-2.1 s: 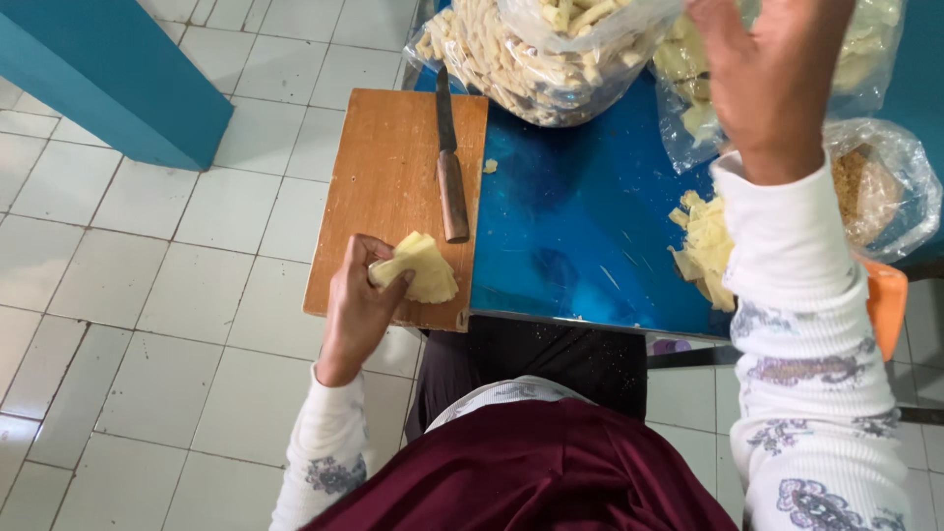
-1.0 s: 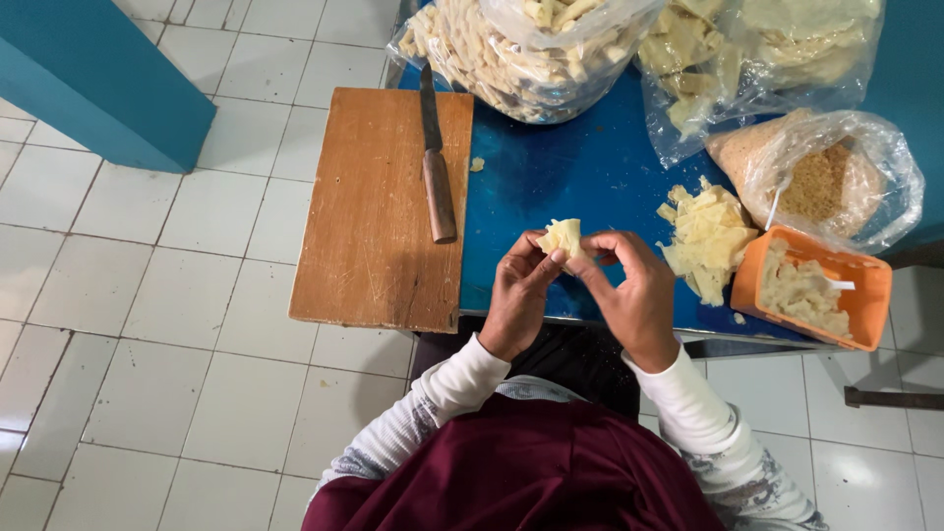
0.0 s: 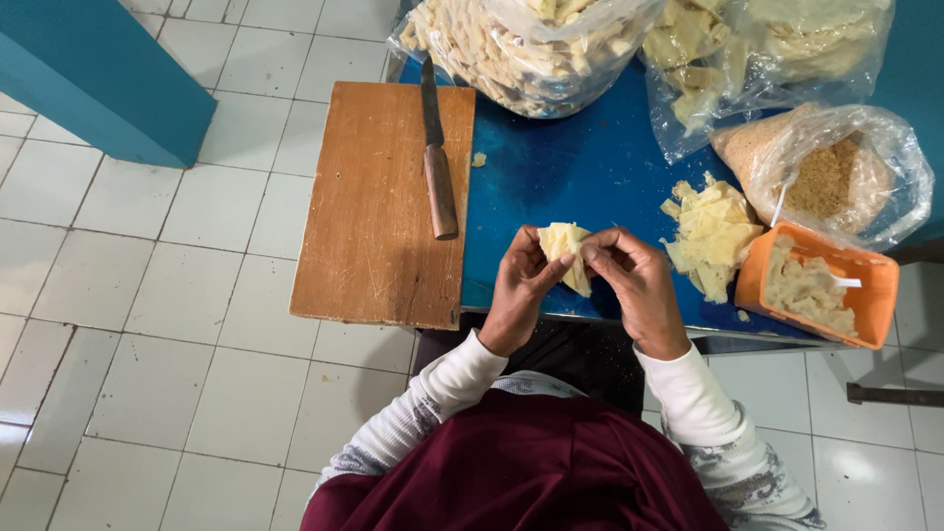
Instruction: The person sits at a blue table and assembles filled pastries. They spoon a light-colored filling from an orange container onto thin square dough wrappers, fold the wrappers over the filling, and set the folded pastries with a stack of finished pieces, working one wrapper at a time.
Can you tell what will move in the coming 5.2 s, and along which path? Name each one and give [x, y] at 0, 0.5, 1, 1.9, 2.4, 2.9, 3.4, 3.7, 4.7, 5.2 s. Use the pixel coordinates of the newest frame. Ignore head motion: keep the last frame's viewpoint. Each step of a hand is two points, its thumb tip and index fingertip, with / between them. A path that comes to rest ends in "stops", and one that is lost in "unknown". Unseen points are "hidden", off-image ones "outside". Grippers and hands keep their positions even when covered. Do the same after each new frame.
stack of thin yellow dough wrappers: [565, 254] [566, 256] [565, 254] [541, 237] [534, 249] [533, 268] [537, 273] [545, 269] [562, 242] [548, 248]
single thin square dough wrapper: hidden hidden hidden [597, 238] [649, 213] [583, 184] [586, 192] stops
left hand: [571, 258]/[554, 246] [558, 250]/[549, 246] [557, 252]/[546, 240] [523, 243]/[513, 237] [514, 248]/[507, 242] [511, 257]/[506, 252] [514, 260]/[513, 249] [524, 249]/[523, 248] [541, 246]/[547, 240] [543, 248]/[525, 239]
right hand: [585, 250]/[582, 253] [602, 247]/[593, 249] [608, 245]/[593, 242] [626, 250]/[624, 248] [694, 205]/[687, 198] [566, 192]/[577, 183] [607, 190]/[620, 190] [586, 223]/[598, 211] [568, 261]/[579, 251] [609, 232]/[604, 234]

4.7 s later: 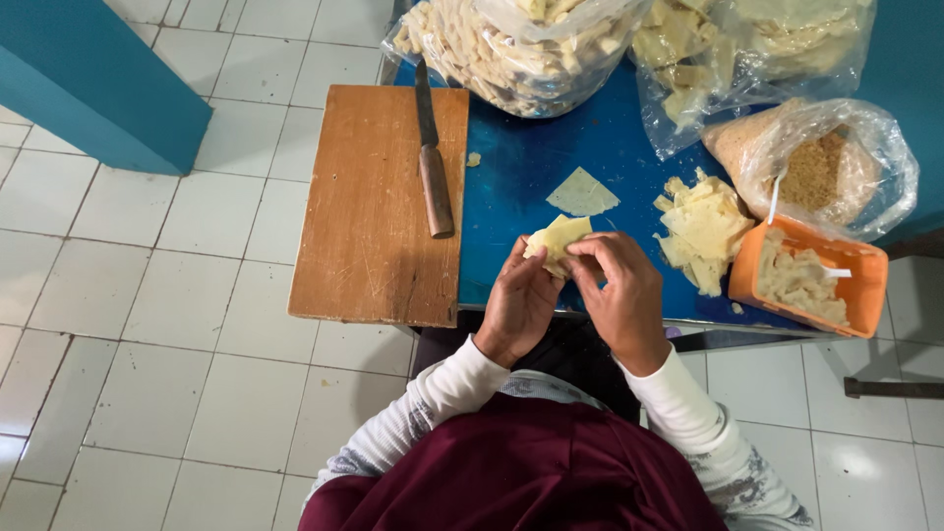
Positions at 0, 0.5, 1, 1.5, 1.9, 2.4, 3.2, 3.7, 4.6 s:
stack of thin yellow dough wrappers: [558, 240] [544, 247] [527, 261] [543, 251] [543, 242] [552, 234] [532, 257] [539, 246] [567, 249]
single thin square dough wrapper: hidden [584, 224] [580, 198] [584, 203] [584, 203] [584, 203] [584, 203] [584, 203] hidden
single thin square dough wrapper: hidden hidden hidden hidden hidden hidden [627, 188] [583, 213] [585, 210]
left hand: [537, 245]/[542, 239] [539, 248]/[521, 239] [507, 259]/[504, 246] [505, 248]/[526, 222] [522, 242]/[538, 214] [534, 241]/[542, 208] [517, 256]/[513, 245] [505, 250]/[517, 216] [574, 262]/[564, 214]
right hand: [564, 259]/[575, 249] [604, 230]/[599, 232] [588, 195]/[589, 193] [580, 222]/[581, 210] [556, 257]/[563, 240] [562, 252]/[570, 244] [630, 195]/[630, 190] [591, 229]/[585, 218] [593, 256]/[590, 254]

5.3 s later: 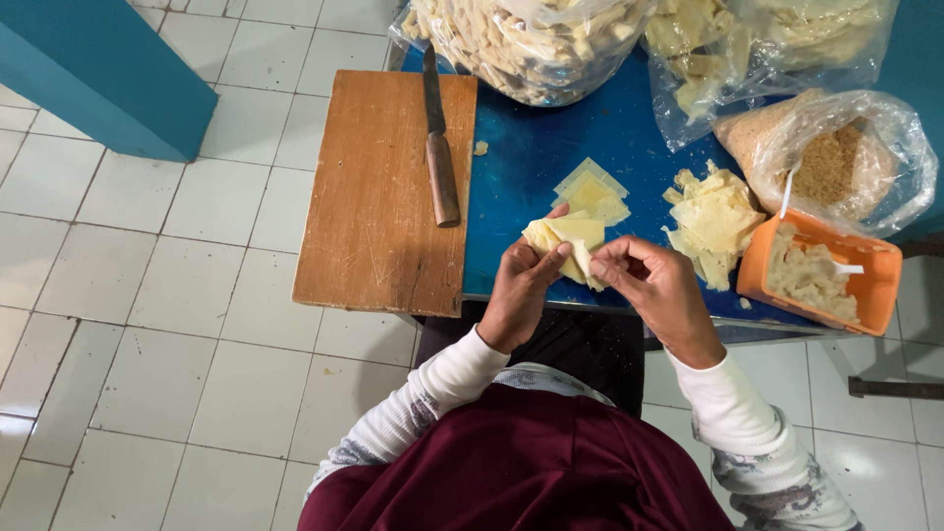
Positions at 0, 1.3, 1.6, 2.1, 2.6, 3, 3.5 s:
stack of thin yellow dough wrappers: [566, 243] [581, 260] [584, 256] [586, 258] [587, 259] [588, 264] [589, 268]
left hand: [566, 245]/[566, 208] [579, 263]/[578, 245] [590, 271]/[580, 257] [581, 267]/[580, 266] [579, 276]/[584, 278] [582, 278]/[584, 283] [586, 285]/[585, 287]
right hand: [593, 264]/[592, 263] [605, 262]/[599, 258] [606, 259]/[600, 260] [601, 276]/[596, 269] [590, 279]/[599, 270] [597, 286]/[600, 276] [598, 286]/[603, 279]

